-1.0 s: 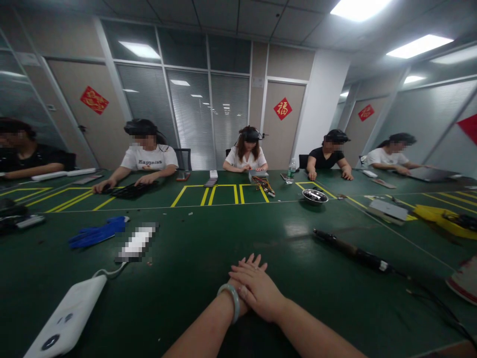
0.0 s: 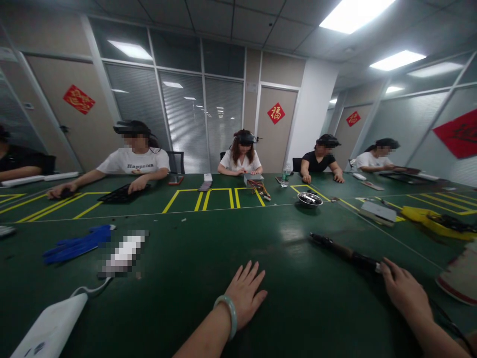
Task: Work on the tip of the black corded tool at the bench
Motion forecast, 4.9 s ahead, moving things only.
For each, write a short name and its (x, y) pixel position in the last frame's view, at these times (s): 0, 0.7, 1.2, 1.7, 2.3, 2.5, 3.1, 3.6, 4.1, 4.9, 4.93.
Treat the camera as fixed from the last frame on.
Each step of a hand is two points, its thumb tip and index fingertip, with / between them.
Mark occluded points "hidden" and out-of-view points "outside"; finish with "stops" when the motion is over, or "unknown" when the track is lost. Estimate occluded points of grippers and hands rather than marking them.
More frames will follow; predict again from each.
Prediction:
black corded electric screwdriver: (346, 253) (341, 257) (244, 287) (231, 286) (232, 287) (228, 288) (224, 283) (221, 282) stops
left hand: (266, 292)/(267, 271) (268, 297)/(266, 267) (280, 303)/(278, 266) (270, 292)/(269, 265) (269, 285)/(270, 277) (265, 285)/(266, 277) (260, 281)/(259, 277) (260, 282)/(261, 280) stops
right hand: (380, 266)/(382, 258) (360, 274)/(364, 267) (273, 293)/(271, 274) (286, 296)/(282, 281) (292, 254)/(289, 255) (283, 256)/(281, 256) (272, 279)/(270, 279) (270, 282)/(267, 281) stops

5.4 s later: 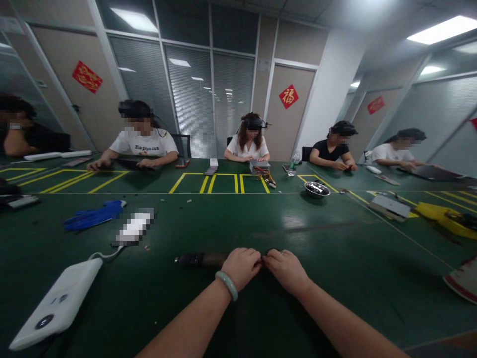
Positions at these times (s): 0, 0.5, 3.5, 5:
black corded electric screwdriver: (218, 261) (219, 262) hidden (228, 257)
left hand: (259, 265)/(259, 263) (262, 268)/(266, 256) (272, 279)/(270, 250) (267, 269)/(269, 263)

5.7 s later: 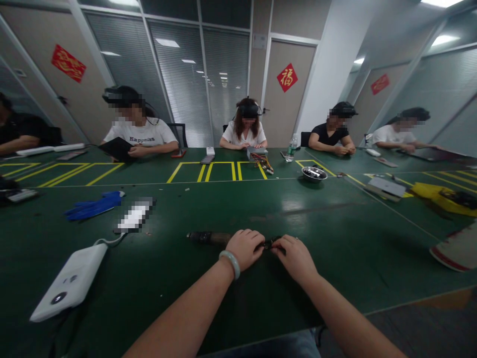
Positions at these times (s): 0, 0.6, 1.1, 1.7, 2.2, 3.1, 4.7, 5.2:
black corded electric screwdriver: (227, 240) (226, 238) (226, 238) (226, 238) (225, 238) (226, 238) hidden (353, 227)
left hand: (263, 247)/(264, 244) (265, 247)/(265, 244) (264, 247)/(265, 244) (264, 247)/(265, 244) (263, 246)/(266, 243) (263, 246)/(266, 243) (259, 249)/(259, 228) (258, 248)/(259, 231)

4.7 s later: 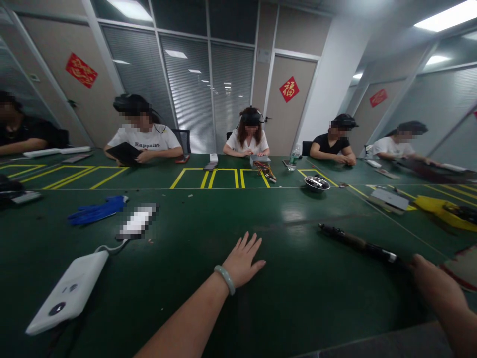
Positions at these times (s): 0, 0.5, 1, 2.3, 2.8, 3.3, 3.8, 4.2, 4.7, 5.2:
black corded electric screwdriver: hidden (360, 241) (360, 241) (300, 239) (230, 246) stops
left hand: (265, 262)/(264, 240) (263, 260)/(264, 242) (260, 262)/(266, 245) (268, 262)/(270, 236) (253, 255)/(261, 230) (262, 256)/(264, 243) (268, 255)/(269, 251) stops

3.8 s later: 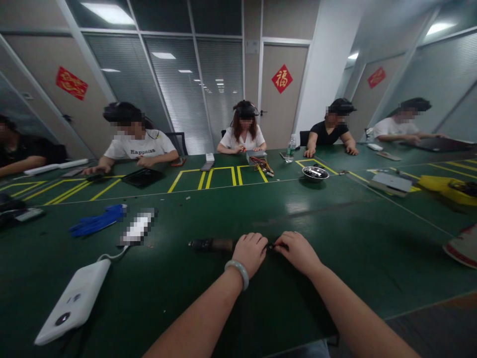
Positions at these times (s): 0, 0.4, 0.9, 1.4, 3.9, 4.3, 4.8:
black corded electric screwdriver: (227, 245) (228, 244) (228, 243) (227, 244) (350, 226) (350, 226) (342, 225)
right hand: (278, 247)/(277, 247) (275, 250)/(274, 250) (273, 248)/(274, 249) (273, 248)/(274, 249) (241, 257)/(231, 248) (281, 230)/(282, 217) unknown

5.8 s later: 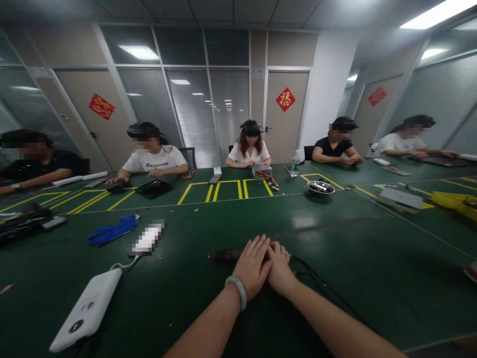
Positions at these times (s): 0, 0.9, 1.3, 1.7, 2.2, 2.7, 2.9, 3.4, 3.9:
left hand: (271, 262)/(271, 241) (271, 268)/(274, 258) (274, 267)/(277, 260) (274, 266)/(277, 262) stops
right hand: (267, 261)/(263, 244) (290, 250)/(289, 251) (292, 260)/(287, 257) (288, 262)/(288, 266) (287, 264)/(285, 265) (288, 264)/(284, 264) (287, 264)/(283, 266) (286, 266)/(281, 265) (283, 262)/(277, 261)

